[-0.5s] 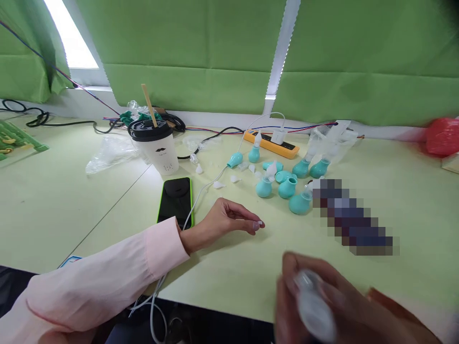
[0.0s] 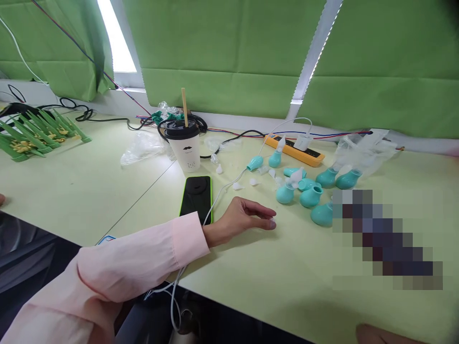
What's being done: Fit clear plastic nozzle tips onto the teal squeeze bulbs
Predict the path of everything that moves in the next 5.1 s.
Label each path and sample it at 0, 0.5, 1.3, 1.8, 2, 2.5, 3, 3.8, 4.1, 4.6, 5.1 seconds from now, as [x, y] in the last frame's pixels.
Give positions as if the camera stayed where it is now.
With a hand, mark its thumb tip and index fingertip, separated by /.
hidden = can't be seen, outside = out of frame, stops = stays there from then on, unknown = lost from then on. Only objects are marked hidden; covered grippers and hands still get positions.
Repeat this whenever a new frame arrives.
teal squeeze bulb: [255, 163] [255, 163] [255, 163] [255, 163] [255, 163] [255, 163] [255, 163] [255, 163] [258, 162] [285, 187] [265, 209]
clear plastic connector tube: [329, 279] [321, 255] [287, 245] [290, 246] [289, 245] [292, 244] [289, 242] [289, 244] [288, 244] [291, 239] [295, 231]
small white valve plug: [273, 221] [276, 224] [280, 240] [285, 240] [284, 240] [289, 238] [285, 239] [280, 240] [279, 241] [283, 235] [290, 231]
left hand: [278, 227]/[277, 217] [282, 232]/[281, 225] [285, 248]/[290, 238] [282, 244]/[291, 239] [279, 246]/[291, 238] [276, 247]/[302, 239] [268, 245]/[303, 243] [257, 167]/[263, 152] [258, 166]/[263, 158] [282, 183]/[278, 172] [273, 220]/[263, 200]

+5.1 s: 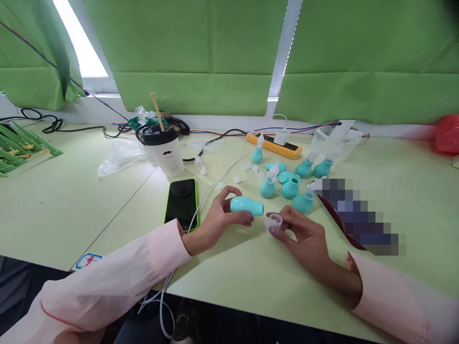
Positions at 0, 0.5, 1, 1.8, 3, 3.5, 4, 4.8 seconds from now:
teal squeeze bulb: [245, 206] [246, 218] [244, 221] [245, 229] [246, 233] [250, 239] [250, 241] [270, 233]
clear plastic connector tube: [274, 224] [271, 223] [269, 225] [269, 239] [272, 242] hidden hidden [273, 213]
small white valve plug: [270, 224] [276, 220] [272, 224] [268, 240] [270, 247] hidden hidden [274, 218]
left hand: [253, 216]/[243, 198] [260, 230]/[260, 216] [260, 234]/[260, 219] [261, 248]/[266, 231] [261, 253]/[263, 239] [269, 256]/[268, 240] [270, 256]/[267, 237] [231, 196]/[236, 187]
right hand: [271, 228]/[270, 221] [272, 230]/[275, 224] [269, 232]/[267, 223] [271, 245]/[262, 238] [272, 252]/[276, 251] unknown

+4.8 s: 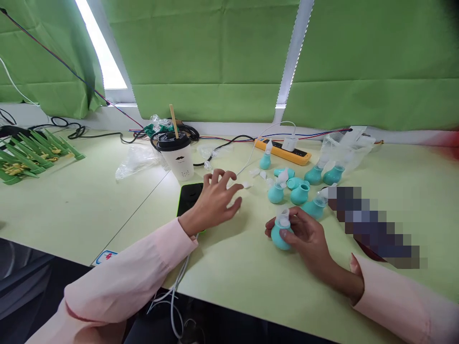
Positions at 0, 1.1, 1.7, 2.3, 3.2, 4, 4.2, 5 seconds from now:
teal squeeze bulb: [282, 237] [290, 242] [290, 241] [290, 244] [287, 239] [240, 164] [250, 181] [253, 191]
clear plastic connector tube: [283, 218] [265, 227] [266, 225] [267, 228] [267, 227] [240, 153] [251, 167] [255, 179]
translucent cone nozzle tip: hidden [255, 215] [254, 215] [255, 219] [255, 216] [240, 143] [252, 157] [257, 171]
small white valve plug: [284, 223] [268, 232] [267, 229] [269, 234] [268, 231] hidden hidden hidden
left hand: [242, 200]/[246, 191] [255, 213]/[256, 211] [258, 219]/[257, 216] [257, 222]/[254, 223] [264, 220]/[270, 230] [247, 138]/[246, 142] [257, 157]/[257, 159] [265, 170]/[257, 184]
right hand: [279, 229]/[282, 223] [268, 239]/[271, 232] [269, 238]/[271, 228] [270, 240]/[272, 230] [267, 238]/[270, 232] [260, 239]/[263, 220] [261, 237]/[263, 223] [262, 236]/[263, 224]

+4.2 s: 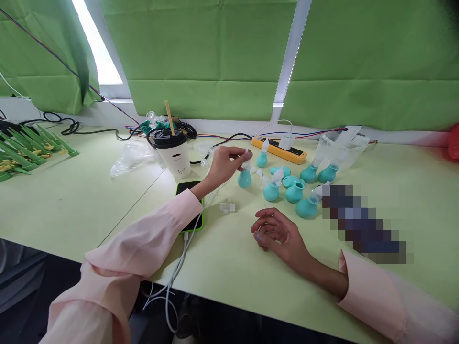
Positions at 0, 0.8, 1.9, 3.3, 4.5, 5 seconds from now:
teal squeeze bulb: [245, 180] [248, 190] stops
clear plastic connector tube: [247, 165] [250, 177] stops
clear plastic connector tube: [227, 207] [227, 207] [227, 207] [236, 211] [267, 217] [262, 217]
translucent cone nozzle tip: [247, 156] [252, 170] stops
left hand: [253, 156]/[252, 158] [260, 169]/[252, 182] [228, 200]/[231, 204] [230, 211]/[241, 211] [254, 214]/[255, 207] [255, 218]/[255, 209]
right hand: [255, 234]/[258, 220] [256, 233]/[258, 222] [256, 234]/[257, 223] [256, 231]/[260, 219] [266, 222]/[268, 215] [261, 223]/[262, 217]

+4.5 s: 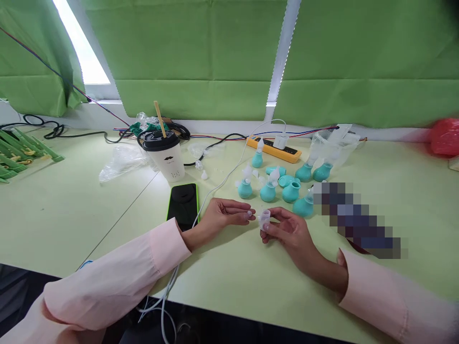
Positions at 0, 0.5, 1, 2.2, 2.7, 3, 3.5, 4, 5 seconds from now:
teal squeeze bulb: [290, 191] [290, 191] [290, 191] [290, 191] [290, 191] [290, 191] [290, 191] [290, 193] [267, 245]
clear plastic connector tube: [265, 220] [260, 220] [261, 217] [262, 221] [260, 223] [258, 224] [246, 215] [248, 217] [241, 209]
small white valve plug: [250, 214] [252, 217] [256, 216] hidden hidden [252, 227] hidden hidden hidden
left hand: [251, 217]/[252, 209] [252, 221]/[252, 211] [254, 221]/[258, 210] [247, 232]/[264, 215] [244, 231]/[261, 220] [259, 237]/[258, 223] [248, 221]/[250, 211] [251, 225]/[253, 212] [250, 214]/[239, 204]
right hand: [264, 224]/[265, 217] [259, 226]/[259, 219] [263, 221]/[260, 215] [262, 226]/[262, 218] [260, 227]/[260, 219] [256, 232]/[258, 221] [289, 203]/[293, 180] [293, 186]/[306, 188] [265, 248]/[264, 238]

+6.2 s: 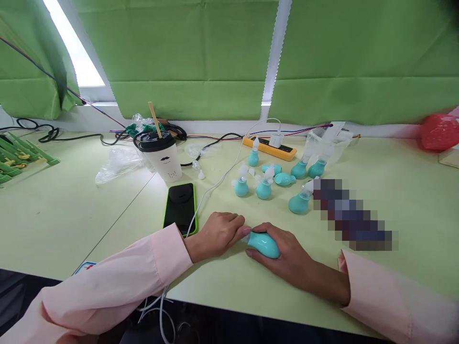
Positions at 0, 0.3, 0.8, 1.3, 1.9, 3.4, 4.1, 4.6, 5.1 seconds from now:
teal squeeze bulb: [264, 245] [255, 240] [256, 237] [257, 239] [259, 233] [252, 227] [264, 234] stops
clear plastic connector tube: [246, 237] [239, 231] [238, 232] [237, 224] [236, 214] [254, 213] [250, 217] stops
translucent cone nozzle tip: [201, 175] [201, 175] [201, 175] [201, 175] [201, 175] [211, 169] [240, 206] [241, 206] [244, 203]
left hand: [249, 229]/[238, 236] [238, 216]/[229, 234] [237, 220]/[231, 235] [241, 225]/[234, 236] [242, 220]/[244, 215] [216, 173]/[216, 165] [245, 206]/[244, 201] [245, 207]/[251, 202] [245, 207]/[251, 202]
right hand: [250, 250]/[253, 236] [245, 243]/[247, 231] [240, 247]/[248, 234] [242, 244]/[247, 236] [250, 223]/[248, 225] [250, 226]/[249, 221] [251, 227]/[253, 233] [250, 228]/[252, 235] [253, 220]/[251, 231]

